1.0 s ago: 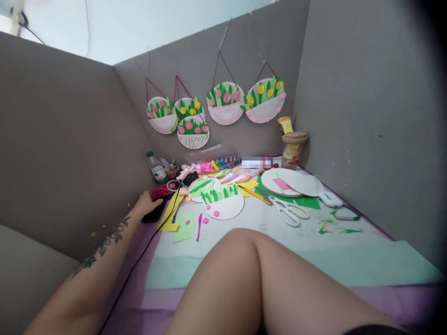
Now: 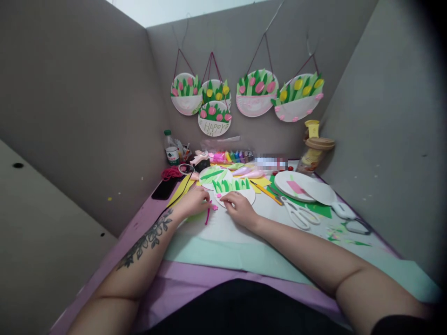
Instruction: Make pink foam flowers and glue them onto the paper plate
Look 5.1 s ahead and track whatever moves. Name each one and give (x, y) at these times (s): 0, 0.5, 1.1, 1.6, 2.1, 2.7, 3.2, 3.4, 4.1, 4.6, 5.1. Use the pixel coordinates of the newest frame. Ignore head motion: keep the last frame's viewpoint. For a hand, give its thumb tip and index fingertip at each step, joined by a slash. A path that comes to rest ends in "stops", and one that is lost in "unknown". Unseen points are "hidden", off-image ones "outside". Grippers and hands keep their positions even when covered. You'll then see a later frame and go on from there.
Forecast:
pink foam flower: (214, 207) (214, 208) (216, 203) (218, 198) stops
left hand: (210, 205)/(209, 203) (216, 210)/(215, 206) (218, 206)/(216, 198) (219, 201)/(215, 192) (219, 201)/(216, 193) (220, 200)/(216, 192) (220, 199)/(217, 203) stops

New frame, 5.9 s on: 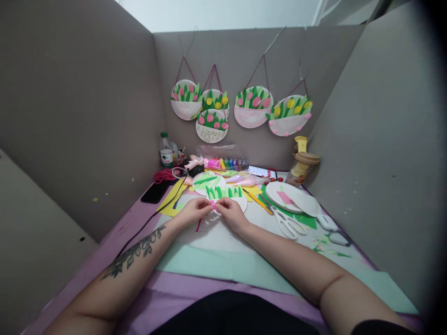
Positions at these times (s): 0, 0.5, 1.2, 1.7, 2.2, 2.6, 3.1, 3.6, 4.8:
pink foam flower: (214, 205) (207, 199) (193, 194) (202, 194) (217, 199) stops
magenta plastic sculpting tool: (199, 224) (199, 224) (202, 210) (205, 199) (228, 190) stops
left hand: (215, 207)/(212, 210) (209, 199)/(205, 202) (193, 188)/(191, 189) (203, 188)/(201, 189) (217, 197)/(217, 197) (215, 197)/(215, 196) (218, 198)/(217, 197) (220, 201)/(217, 196) (221, 202)/(218, 196)
right hand: (215, 205)/(216, 208) (214, 207)/(211, 207) (194, 234)/(195, 231) (210, 207)/(205, 207) (239, 180)/(234, 185) (233, 185)/(234, 187) (226, 193)/(226, 193) stops

